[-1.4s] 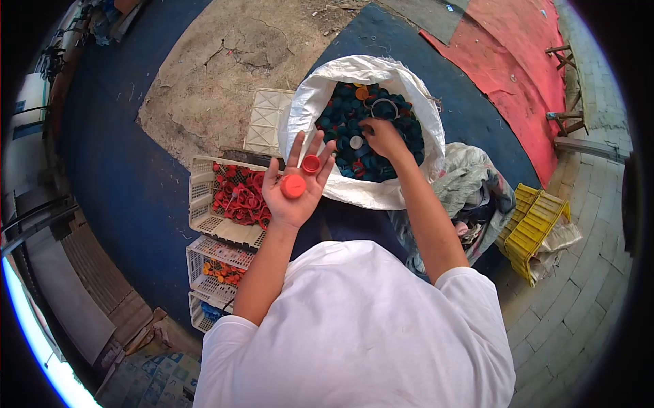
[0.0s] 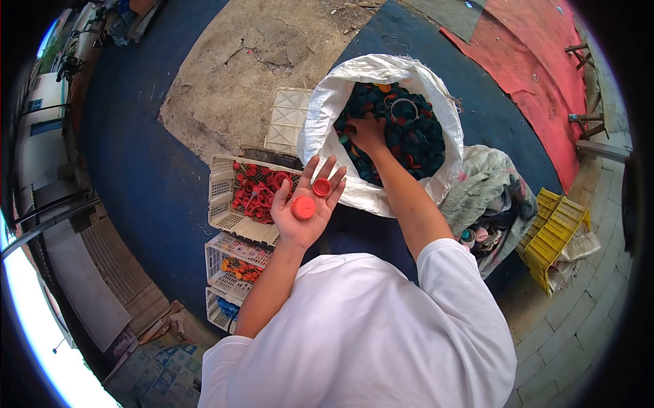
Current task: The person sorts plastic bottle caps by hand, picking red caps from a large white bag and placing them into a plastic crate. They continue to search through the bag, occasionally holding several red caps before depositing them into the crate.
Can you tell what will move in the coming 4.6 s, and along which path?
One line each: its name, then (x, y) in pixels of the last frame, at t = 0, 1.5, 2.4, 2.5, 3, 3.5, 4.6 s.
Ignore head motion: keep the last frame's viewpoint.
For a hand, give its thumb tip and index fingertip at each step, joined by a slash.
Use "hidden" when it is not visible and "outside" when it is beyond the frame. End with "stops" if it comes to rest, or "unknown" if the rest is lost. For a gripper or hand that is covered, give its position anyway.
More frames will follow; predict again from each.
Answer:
small bunch of red bottle caps: (310, 201) (312, 191) (345, 162) (347, 162) (346, 161) (269, 240) (229, 256)
red bottle cap: hidden hidden (361, 172) (359, 174) (358, 174) (281, 239) hidden
left hand: (284, 179)/(317, 155) (288, 168)/(325, 146) (316, 138)/(352, 112) (313, 138)/(349, 109) (307, 136)/(341, 102) (226, 254)/(236, 215) (214, 260)/(215, 251)
right hand: (348, 134)/(348, 123) (370, 136)/(381, 134) (357, 183)/(364, 157) (369, 176)/(384, 147) (398, 142)/(375, 106) (277, 210)/(262, 194) (224, 247)/(225, 248)

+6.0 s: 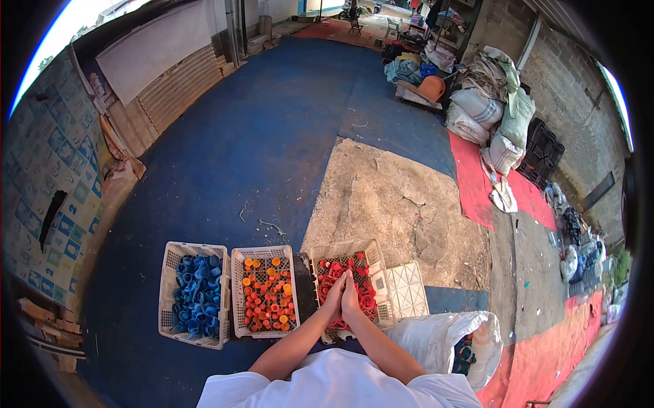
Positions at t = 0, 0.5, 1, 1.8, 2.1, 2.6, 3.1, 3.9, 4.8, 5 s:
left hand: (343, 275)/(353, 273) (347, 300)/(357, 296) (388, 327)/(402, 330) (460, 353)/(465, 355) (470, 349)/(471, 352) (473, 342)/(471, 345) (471, 339)/(476, 326) (467, 332)/(465, 326) (471, 341)/(473, 332) (471, 343)/(474, 335)
right hand: (349, 272)/(342, 272) (360, 296)/(347, 297) (413, 327)/(407, 324) (471, 378)/(472, 375) (463, 375)/(466, 371) (467, 364)/(468, 362) (443, 341)/(443, 333) (442, 352)/(441, 345) (439, 357)/(445, 352) (437, 358)/(442, 351)

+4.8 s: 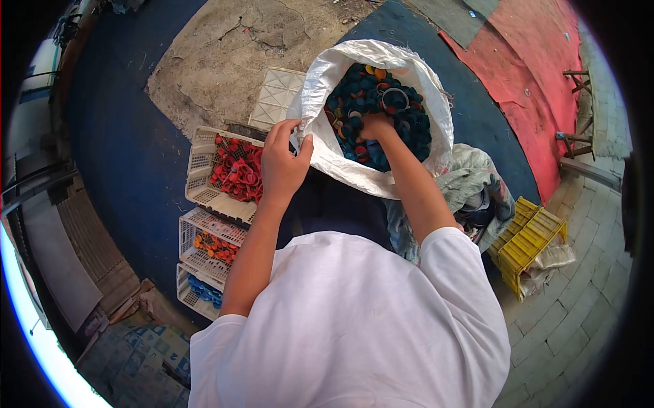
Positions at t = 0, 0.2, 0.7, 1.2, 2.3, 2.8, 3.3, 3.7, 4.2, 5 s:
handful of red bottle caps: hidden hidden hidden hidden hidden hidden hidden (356, 138) (346, 125) (355, 122)
red bottle cap: hidden hidden hidden hidden hidden hidden hidden (376, 129) (343, 123) (352, 118)
left hand: (309, 138)/(299, 123) (310, 142)/(302, 127) (303, 147)/(298, 135) (297, 144)/(295, 133) (346, 126)/(354, 115) (333, 136)/(340, 135) (332, 133)/(340, 131) (349, 116)/(369, 120) (334, 104)/(358, 104) (340, 100)/(366, 100)
right hand: (359, 142)/(366, 124) (359, 143)/(363, 126) (364, 140)/(362, 128) (364, 132)/(367, 120) (370, 132)/(374, 124) (359, 143)/(360, 143) (359, 137)/(363, 137) (377, 128)/(381, 121) (365, 151)/(364, 146) (350, 154)/(357, 135)

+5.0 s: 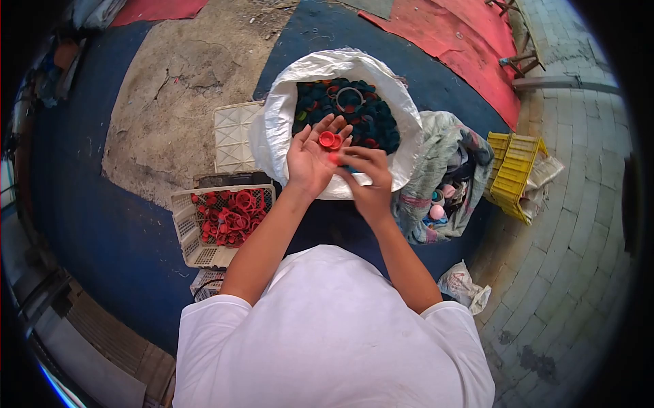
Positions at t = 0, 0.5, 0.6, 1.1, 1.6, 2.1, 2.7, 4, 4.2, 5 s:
handful of red bottle caps: (330, 141) (326, 151) (323, 153) (319, 151) (320, 151) (317, 164) (325, 206) (345, 207) (346, 198) (345, 185)
red bottle cap: (334, 158) (317, 157) (316, 158) (314, 153) hidden hidden hidden hidden hidden hidden
red bottle cap: hidden hidden hidden (355, 139) (318, 161) (315, 176) (325, 219) (345, 217) (345, 209) hidden
red bottle cap: hidden hidden hidden hidden hidden hidden hidden hidden (325, 114) (351, 195)
left hand: (308, 126)/(332, 116) (311, 132)/(330, 123) (311, 134)/(329, 126) (307, 135)/(323, 131) (304, 131)/(319, 127) (301, 146)/(318, 139) (302, 194)/(317, 186) (324, 194)/(337, 188) (325, 186)/(338, 177) (325, 177)/(337, 157)
right hand: (338, 174)/(340, 155) (374, 143)/(374, 138) (374, 142)/(373, 138) (357, 142)/(361, 140) (356, 135)/(359, 127) (350, 97)/(347, 85) (318, 126)/(308, 96) (307, 122)/(308, 115) (325, 113)/(330, 110) (358, 209)/(361, 198)

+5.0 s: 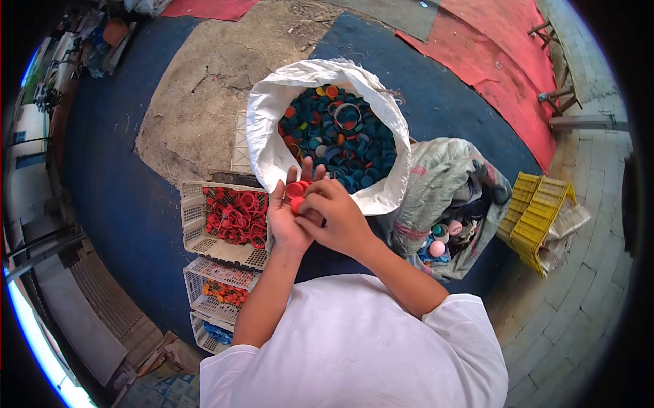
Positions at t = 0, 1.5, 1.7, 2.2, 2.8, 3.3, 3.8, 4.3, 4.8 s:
handful of red bottle caps: (297, 195) (282, 214) (283, 217) (282, 220) (286, 199) (265, 213) (241, 279) (234, 317) (211, 298)
left hand: (279, 184)/(291, 165) (262, 199)/(267, 183) (262, 203)/(267, 187) (262, 206)/(268, 191) (265, 184)/(277, 165) (238, 209)/(249, 185) (217, 287)/(212, 270) (218, 327)/(212, 312) (197, 304)/(196, 290)
right hand: (304, 221)/(307, 210) (340, 159)/(342, 154) (336, 160)/(340, 156) (333, 164)/(340, 154) (301, 195)/(300, 166) (287, 186)/(273, 157) (234, 258)/(222, 248) (223, 308)/(215, 298) (201, 290)/(200, 282)

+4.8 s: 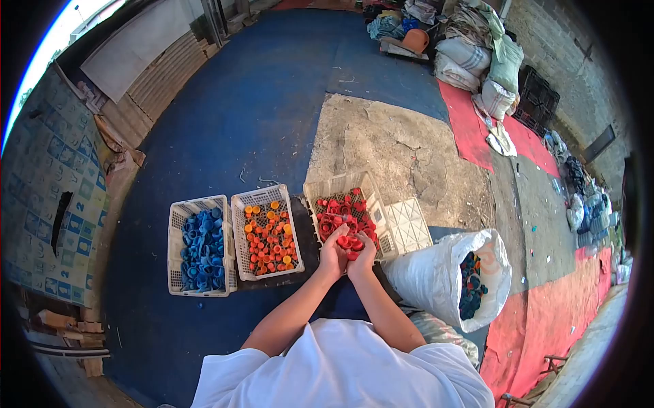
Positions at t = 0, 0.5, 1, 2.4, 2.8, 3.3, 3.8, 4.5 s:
handful of red bottle caps: (350, 245) (349, 206) hidden hidden hidden hidden hidden hidden
left hand: (338, 231)/(345, 225) (333, 195)/(340, 194) (335, 190)/(340, 189) (354, 261)/(355, 253) (396, 264)/(398, 260) (457, 265)/(454, 266) (456, 269)/(448, 261) (473, 256)/(468, 248)
right hand: (363, 234)/(359, 229) (356, 199)/(353, 198) (358, 195)/(354, 195) (391, 275)/(387, 271) (437, 295)/(438, 292) (460, 300)/(468, 293) (455, 300)/(461, 295) (476, 292)/(476, 290)

